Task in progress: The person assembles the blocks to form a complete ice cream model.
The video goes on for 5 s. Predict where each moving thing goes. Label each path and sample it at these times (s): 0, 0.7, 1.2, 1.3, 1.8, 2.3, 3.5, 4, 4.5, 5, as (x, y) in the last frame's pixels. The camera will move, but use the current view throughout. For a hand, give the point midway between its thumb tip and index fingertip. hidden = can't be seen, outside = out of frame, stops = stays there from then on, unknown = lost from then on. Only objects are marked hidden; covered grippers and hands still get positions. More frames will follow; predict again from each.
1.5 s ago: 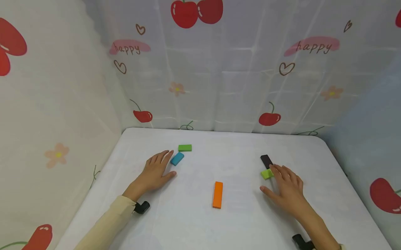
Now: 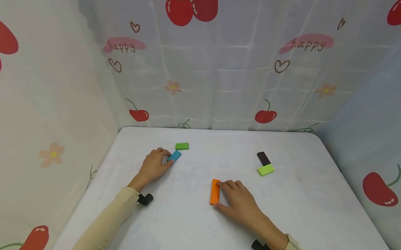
blue block: (175, 157) (177, 157) (179, 157) (179, 157) (181, 158) (185, 159) (199, 162) (205, 164) (211, 168) (214, 171)
left hand: (174, 159) (175, 159) (177, 159) (177, 159) (179, 159) (183, 160) (198, 163) (204, 165) (209, 168) (213, 171)

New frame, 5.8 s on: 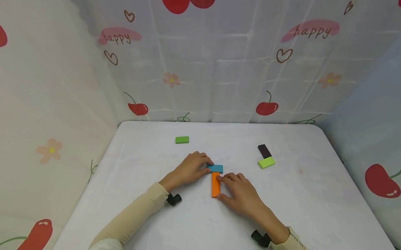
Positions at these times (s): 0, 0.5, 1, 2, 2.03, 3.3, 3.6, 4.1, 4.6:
left hand: (214, 169) (214, 170) (214, 170) (214, 170) (214, 170) (197, 151) (188, 143) (178, 136) (179, 137)

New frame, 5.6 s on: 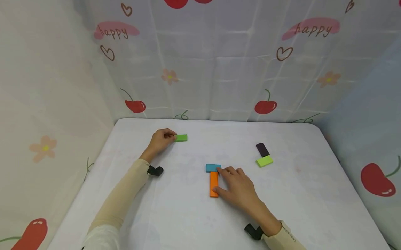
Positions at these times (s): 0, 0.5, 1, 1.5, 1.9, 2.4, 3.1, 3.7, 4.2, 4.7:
green block: (181, 138) (183, 139) (186, 141) (187, 142) (189, 144) (193, 147) (199, 150) (204, 155) (208, 157) (211, 159)
left hand: (178, 136) (180, 138) (182, 139) (184, 141) (186, 142) (190, 145) (196, 149) (201, 153) (205, 155) (208, 157)

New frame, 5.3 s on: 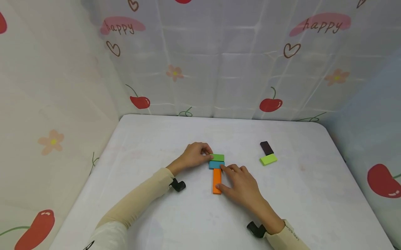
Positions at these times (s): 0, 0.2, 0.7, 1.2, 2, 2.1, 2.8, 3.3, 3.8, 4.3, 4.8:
lime yellow-green block: (268, 160) (268, 160) (268, 160) (268, 160) (268, 160) (268, 160) (268, 159) (268, 159) (266, 158) (263, 157) (260, 158)
left hand: (214, 156) (215, 156) (214, 157) (215, 156) (218, 170) (217, 171) stops
right hand: (220, 176) (221, 176) (221, 176) (221, 176) (225, 174) (229, 174) (274, 158) (273, 158) (272, 159) (272, 159) (269, 159)

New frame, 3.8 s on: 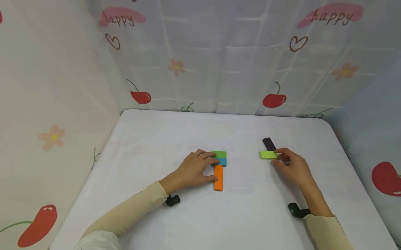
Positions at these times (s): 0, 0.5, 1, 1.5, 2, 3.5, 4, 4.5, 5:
lime yellow-green block: (269, 155) (266, 154) (263, 155) (260, 153) (259, 152) (252, 149) (248, 149) (246, 149) (240, 148)
right hand: (275, 156) (275, 156) (272, 157) (269, 155) (267, 154) (261, 151) (256, 150) (254, 150) (248, 149)

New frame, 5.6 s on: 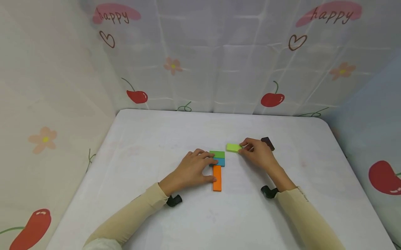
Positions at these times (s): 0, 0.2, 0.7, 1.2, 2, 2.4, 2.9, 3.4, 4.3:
lime yellow-green block: (234, 148) (233, 148) (228, 149) (227, 149) (220, 148) stops
right hand: (241, 149) (240, 149) (235, 150) (234, 150) (228, 149) (227, 149) (226, 149) (226, 149) (240, 144)

